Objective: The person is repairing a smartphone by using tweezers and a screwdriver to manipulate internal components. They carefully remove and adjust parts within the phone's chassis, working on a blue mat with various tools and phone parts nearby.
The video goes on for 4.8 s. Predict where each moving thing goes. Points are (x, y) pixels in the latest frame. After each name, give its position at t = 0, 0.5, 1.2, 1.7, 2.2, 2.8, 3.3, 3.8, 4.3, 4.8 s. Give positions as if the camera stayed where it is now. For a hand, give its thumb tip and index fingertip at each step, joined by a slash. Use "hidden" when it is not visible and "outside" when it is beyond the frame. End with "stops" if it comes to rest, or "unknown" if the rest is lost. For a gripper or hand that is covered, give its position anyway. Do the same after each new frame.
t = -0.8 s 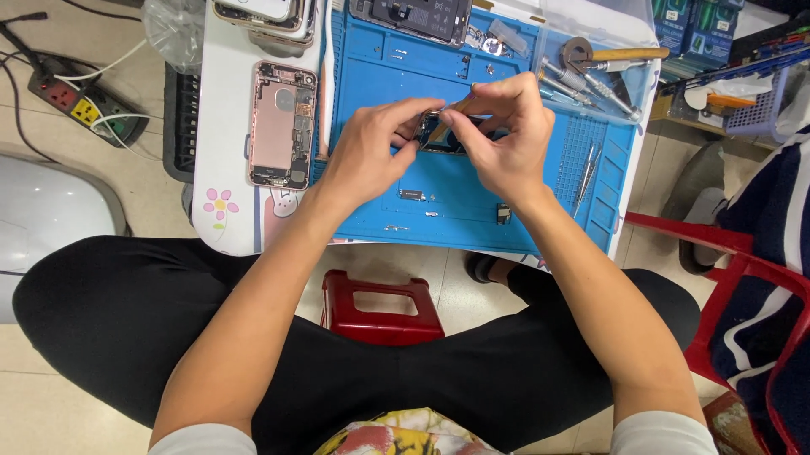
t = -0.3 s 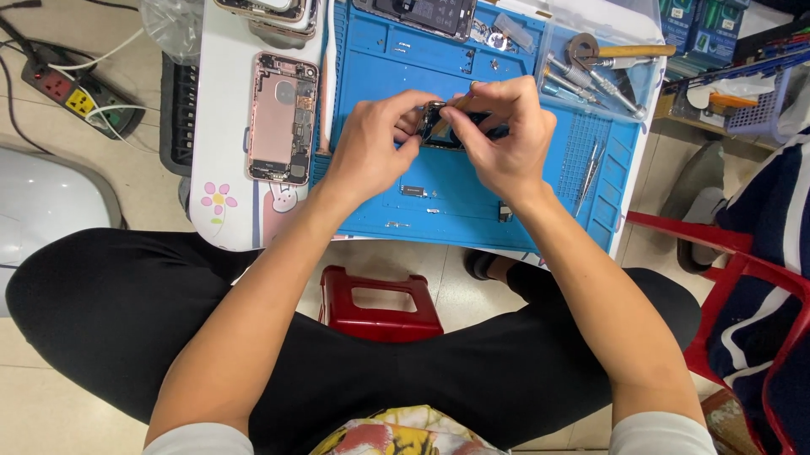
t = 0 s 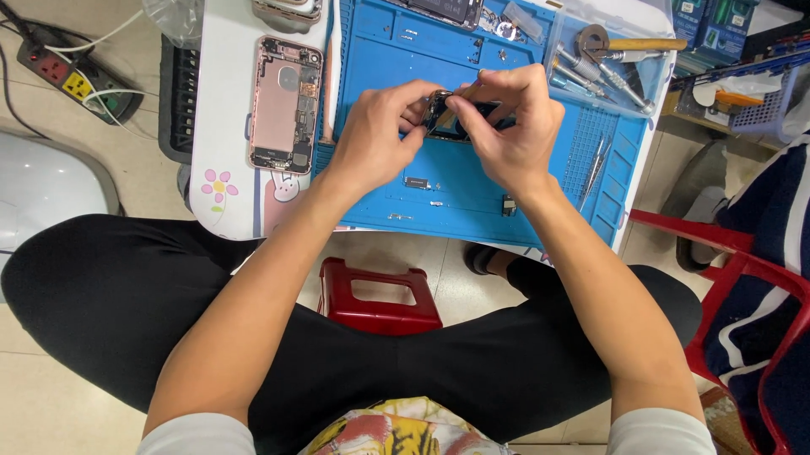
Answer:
left hand: (422, 126)/(445, 94) (419, 126)/(444, 93) (418, 128)/(445, 93) (420, 126)/(446, 94) (416, 128)/(443, 97) (414, 130)/(444, 106) (419, 130)/(441, 109) (418, 129)/(438, 115) (416, 131)/(442, 111) (416, 131)/(436, 116)
right hand: (452, 97)/(487, 82) (451, 98)/(486, 85) (450, 98)/(485, 84) (450, 99)/(486, 85) (453, 96)/(468, 86) (443, 94)/(456, 94) (450, 94)/(456, 92) (443, 98)/(463, 94) stops

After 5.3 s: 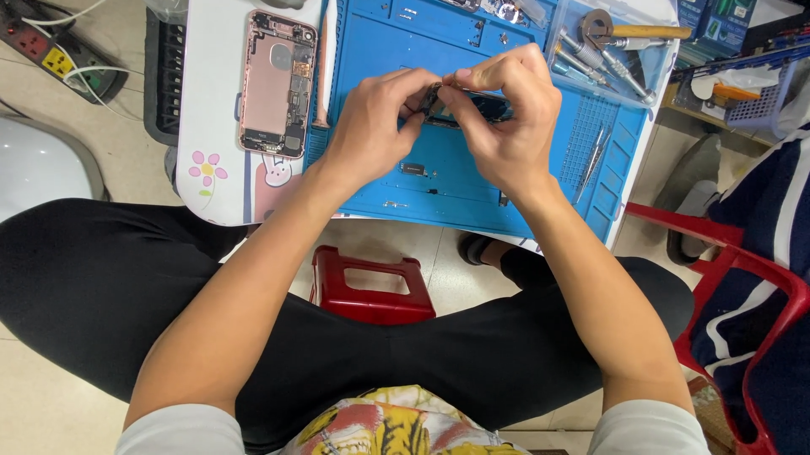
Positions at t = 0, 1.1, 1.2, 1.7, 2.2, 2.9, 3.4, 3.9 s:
black open phone chassis: (468, 107) (490, 127) (490, 154) (446, 260) (471, 228) (473, 240) (455, 231) (451, 229)
small copper-colored screwdriver: (452, 80) (610, 171) (593, 183) (511, 221) (542, 200) (550, 214) (539, 212) (534, 213)
left hand: (417, 115)/(442, 96) (426, 118)/(441, 83) (423, 139)/(444, 105) (442, 217)/(469, 183) (469, 186)/(489, 151) (487, 194)/(509, 163) (480, 180)/(501, 148) (473, 176)/(490, 146)
right hand: (446, 83)/(468, 93) (598, 149)/(578, 133) (572, 162)/(560, 143) (474, 221)/(465, 213) (506, 195)/(500, 184) (514, 216)/(508, 213) (500, 215)/(503, 185) (493, 215)/(500, 180)

